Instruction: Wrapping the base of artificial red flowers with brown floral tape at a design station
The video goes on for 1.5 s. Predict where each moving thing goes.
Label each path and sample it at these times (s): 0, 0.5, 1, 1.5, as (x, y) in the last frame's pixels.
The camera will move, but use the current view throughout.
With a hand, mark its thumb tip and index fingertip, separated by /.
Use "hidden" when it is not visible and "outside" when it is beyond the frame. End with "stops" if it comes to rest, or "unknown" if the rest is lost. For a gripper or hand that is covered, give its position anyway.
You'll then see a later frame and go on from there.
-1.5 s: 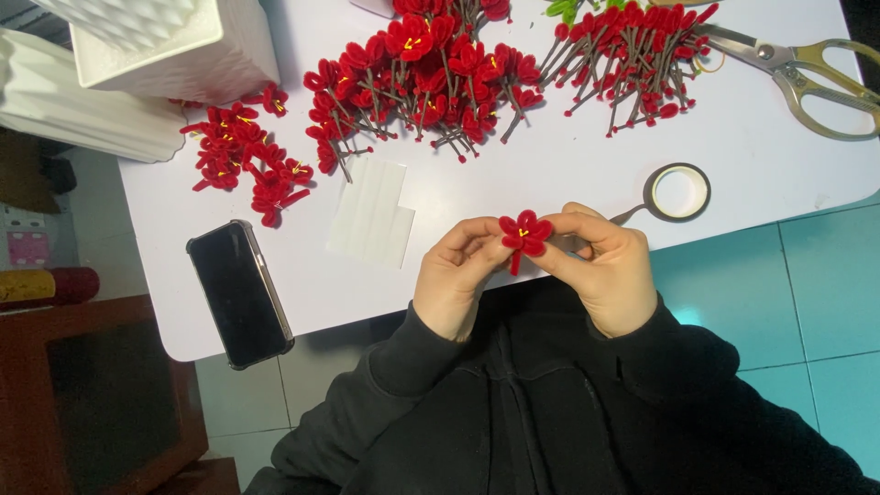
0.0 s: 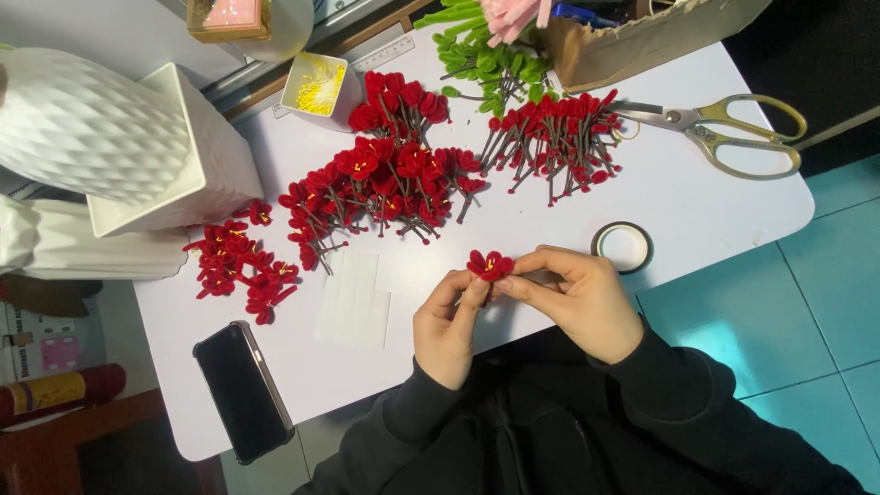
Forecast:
red artificial flower with yellow stamens: (490, 267) (468, 276) (483, 269) (486, 297)
left hand: (484, 277)/(495, 277) (488, 286)/(486, 275) (477, 284)/(486, 280) (473, 304)/(482, 312)
right hand: (499, 285)/(504, 278) (497, 283)/(494, 271) (491, 289)/(490, 279) (488, 314)/(494, 298)

